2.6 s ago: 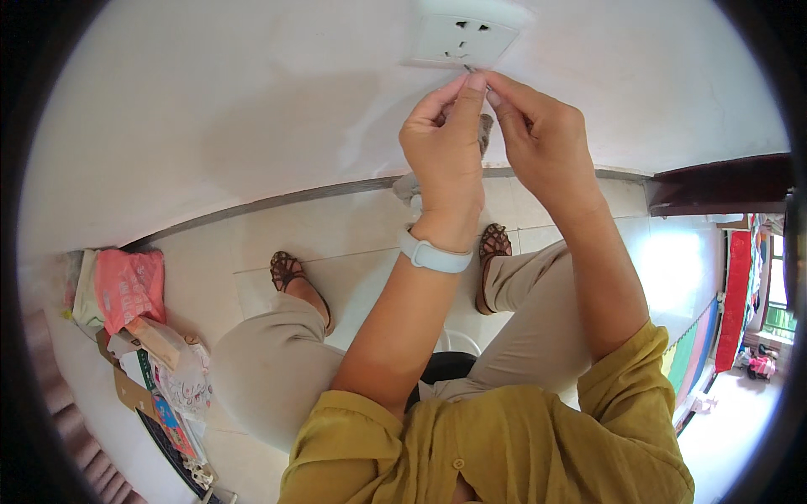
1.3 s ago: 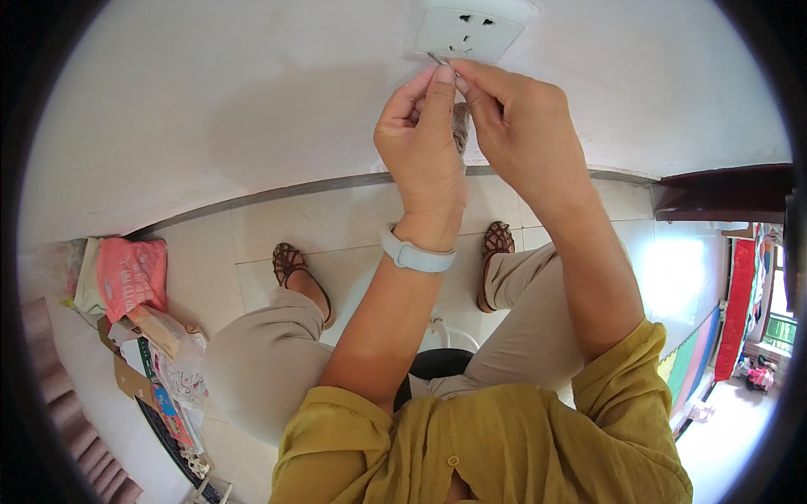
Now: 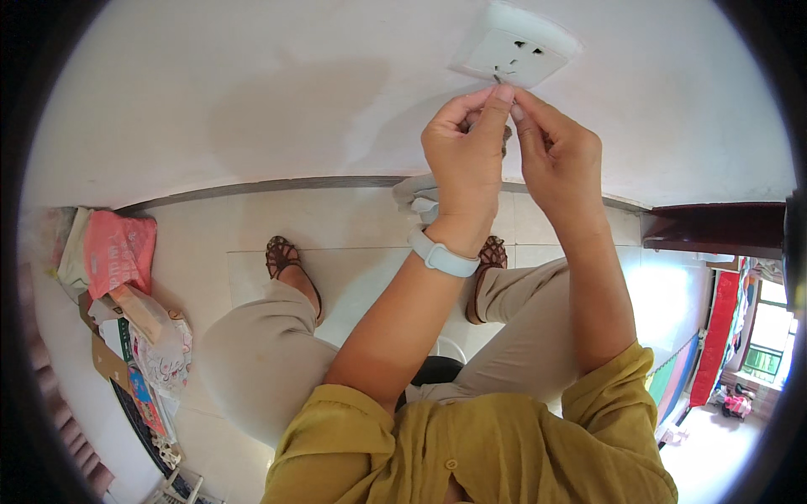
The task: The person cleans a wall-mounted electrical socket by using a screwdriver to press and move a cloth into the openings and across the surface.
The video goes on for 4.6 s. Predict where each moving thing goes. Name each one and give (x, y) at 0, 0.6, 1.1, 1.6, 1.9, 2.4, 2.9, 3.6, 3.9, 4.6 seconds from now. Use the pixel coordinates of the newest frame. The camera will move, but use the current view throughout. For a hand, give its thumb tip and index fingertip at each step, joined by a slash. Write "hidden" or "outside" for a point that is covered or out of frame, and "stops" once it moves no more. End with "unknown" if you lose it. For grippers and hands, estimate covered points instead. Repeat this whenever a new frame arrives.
green-handled flathead screwdriver: (511, 98) (481, 95) (508, 97) (509, 94) (507, 90) (504, 89) (503, 84) (475, 78) (507, 86) (489, 83)
grey cloth: (419, 195) (484, 141) (427, 195) (420, 192) (419, 194) (422, 190) (421, 188) (408, 191) (419, 189) (408, 182)
left hand: (503, 88)/(504, 94) (471, 85)/(476, 90) (499, 86)/(502, 89) (501, 86)/(503, 91) (505, 90)/(505, 90) (504, 91)/(504, 93) (499, 86)/(499, 88) (472, 73)/(473, 79) (504, 88)/(502, 93) (483, 77)/(483, 83)
right hand: (523, 115)/(513, 95) (498, 111)/(487, 91) (520, 112)/(511, 90) (518, 110)/(512, 96) (515, 110)/(508, 94) (514, 114)/(508, 97) (514, 107)/(509, 88) (490, 101)/(482, 81) (516, 113)/(512, 94) (501, 105)/(494, 88)

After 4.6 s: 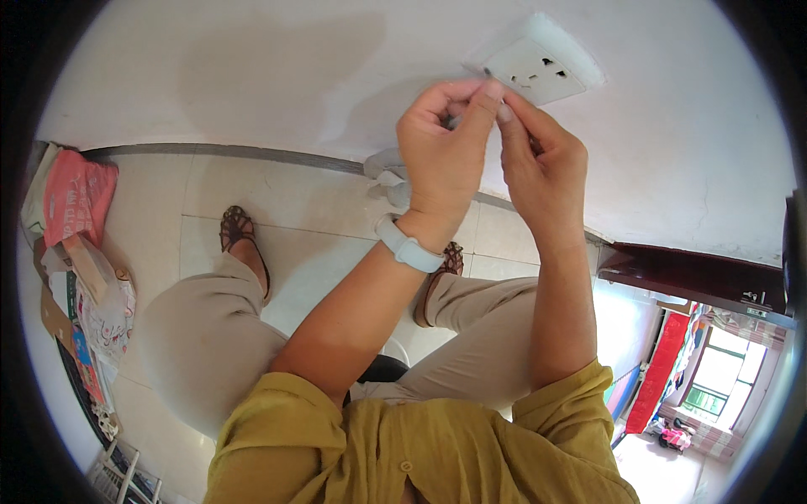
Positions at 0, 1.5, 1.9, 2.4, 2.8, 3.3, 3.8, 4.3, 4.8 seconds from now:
green-handled flathead screwdriver: (498, 93) (499, 97) (477, 77) (480, 87) (486, 93) (495, 108) (504, 110) (499, 107) (491, 106)
grey cloth: (391, 174) (385, 171) (389, 177) (382, 180) (395, 179) (485, 144) (409, 182) (488, 146) (478, 148)
left hand: (496, 86)/(492, 92) (497, 96)/(496, 101) (479, 80)/(477, 87) (476, 84)/(475, 90) (485, 90)/(484, 95) (496, 95)/(493, 100) (504, 103)/(500, 104) (501, 96)/(497, 103) (487, 97)/(483, 95)
right hand: (504, 117)/(500, 99) (499, 117)/(497, 97) (485, 104)/(481, 81) (488, 109)/(484, 88) (493, 117)/(490, 96) (507, 123)/(501, 98) (515, 128)/(512, 107) (513, 127)/(506, 105) (505, 123)/(492, 106)

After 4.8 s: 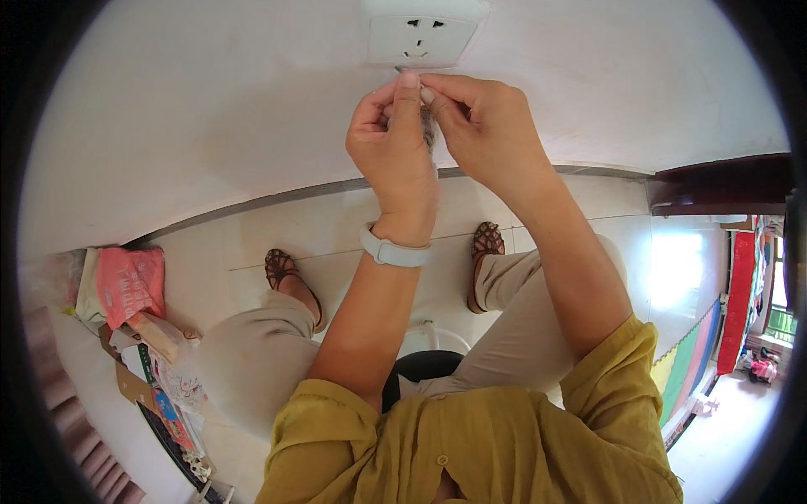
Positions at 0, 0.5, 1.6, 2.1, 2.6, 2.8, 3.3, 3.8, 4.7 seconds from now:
green-handled flathead screwdriver: (421, 86) (455, 86) (474, 79) (476, 82) (487, 82) (476, 84) (458, 83) (521, 110) (488, 131)
grey cloth: (429, 130) (452, 131) (468, 120) (403, 186) (394, 181) (405, 186) (440, 138) (397, 149) (391, 133)
left hand: (410, 80)/(412, 79) (447, 78)/(449, 85) (467, 73)/(463, 71) (459, 67)/(463, 72) (475, 71)/(476, 76) (465, 70)/(467, 74) (422, 91)/(427, 93) (370, 84)/(344, 64) (378, 85)/(366, 73)
right hand: (439, 95)/(423, 85) (471, 98)/(459, 90) (488, 92)/(478, 81) (491, 90)/(480, 79) (497, 94)/(490, 81) (490, 95)/(481, 79) (474, 96)/(464, 78) (530, 122)/(518, 109) (495, 143)/(483, 128)

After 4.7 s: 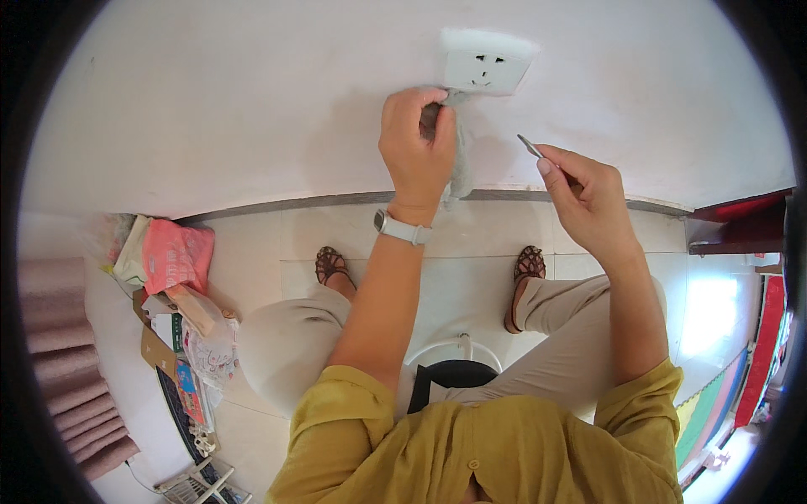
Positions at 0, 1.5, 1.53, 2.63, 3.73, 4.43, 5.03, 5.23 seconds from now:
green-handled flathead screwdriver: (540, 155) (534, 173) (537, 169) (553, 178) (552, 183) (550, 182) (543, 187) (541, 187)
grey cloth: (456, 149) (427, 190) (430, 187) (453, 119) (437, 178) (431, 181) (432, 185) (424, 184)
left hand: (448, 106)/(439, 93) (488, 100)/(485, 91) (483, 101)/(480, 92) (467, 99)/(451, 97) (459, 94)/(447, 89) (469, 83)/(451, 79) (468, 100)/(459, 105) (464, 82)/(451, 85)
right hand: (546, 165)/(536, 152) (539, 182)/(529, 165) (540, 181)/(530, 164) (554, 187)/(546, 170) (553, 188)/(544, 171) (548, 189)/(542, 174) (541, 193)/(534, 177) (541, 193)/(531, 176)

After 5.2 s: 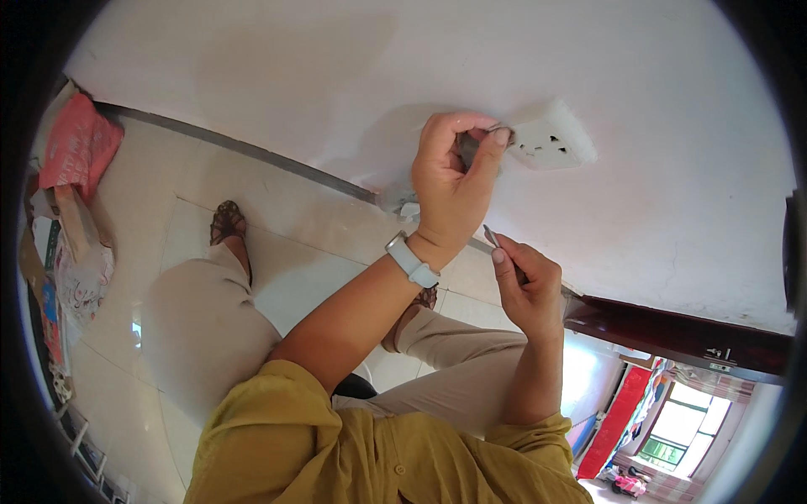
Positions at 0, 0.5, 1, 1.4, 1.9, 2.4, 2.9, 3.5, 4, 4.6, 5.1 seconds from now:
green-handled flathead screwdriver: (498, 247) (488, 250) (490, 259) (473, 255) (476, 254) (489, 249) (518, 251) (524, 255) (535, 256) (531, 242) (568, 269)
grey cloth: (401, 199) (404, 183) (416, 179) (388, 172) (401, 165) (400, 175) (383, 198) (415, 194) (453, 215) (481, 234) (501, 235)
left hand: (502, 130)/(488, 124) (518, 130)/(504, 125) (539, 112)/(527, 106) (486, 117)/(476, 116) (531, 107)/(525, 104) (517, 110)/(514, 104) (476, 144)/(466, 142) (500, 135)/(481, 130) (539, 186)/(531, 184) (519, 202)/(516, 189) (490, 270)/(490, 255)
right hand: (496, 252)/(493, 233) (489, 257)/(487, 239) (484, 262)/(481, 244) (476, 262)/(473, 245) (472, 261)/(469, 243) (484, 255)/(480, 236) (518, 251)/(504, 233) (525, 254)/(509, 236) (535, 254)/(521, 235) (513, 216)/(518, 204) (553, 242)/(557, 243)

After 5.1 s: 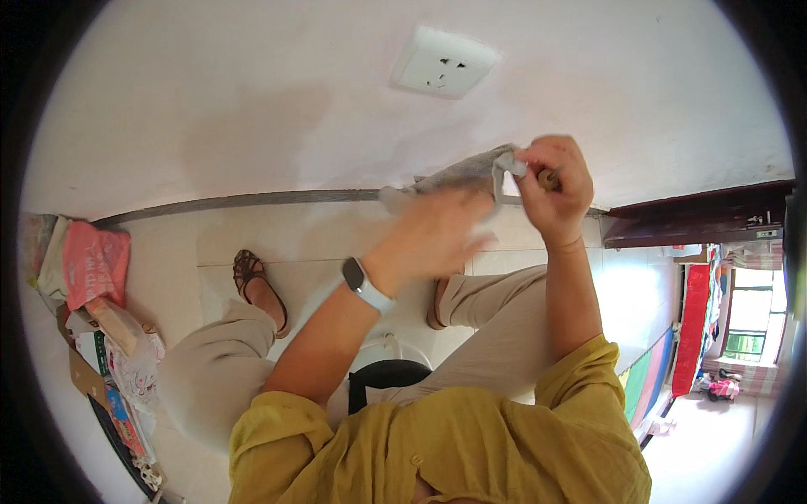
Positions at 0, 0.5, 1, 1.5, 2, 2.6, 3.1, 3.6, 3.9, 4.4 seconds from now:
green-handled flathead screwdriver: (547, 179) (522, 185) (516, 157) (499, 131) (494, 128) (475, 119) (494, 131) (483, 111) (500, 121) (519, 157)
grey cloth: (467, 174) (478, 175) (453, 150) (429, 127) (437, 129) (430, 130) (466, 146) (439, 132) (462, 148) (458, 178)
left hand: (477, 212)/(469, 198) (460, 187)/(461, 164) (445, 138)/(457, 123) (441, 109)/(434, 103) (444, 106)/(438, 104) (419, 105)/(411, 102) (448, 108)/(449, 112) (419, 98)/(419, 103) (439, 104)/(445, 114) (442, 143)/(444, 152)
right hand: (522, 160)/(523, 157) (523, 163)/(512, 143) (473, 136)/(484, 124) (459, 105)/(475, 105) (461, 109)/(476, 112) (442, 102)/(465, 107) (470, 111)/(482, 114) (443, 97)/(465, 106) (461, 107)/(483, 117) (478, 145)/(492, 143)

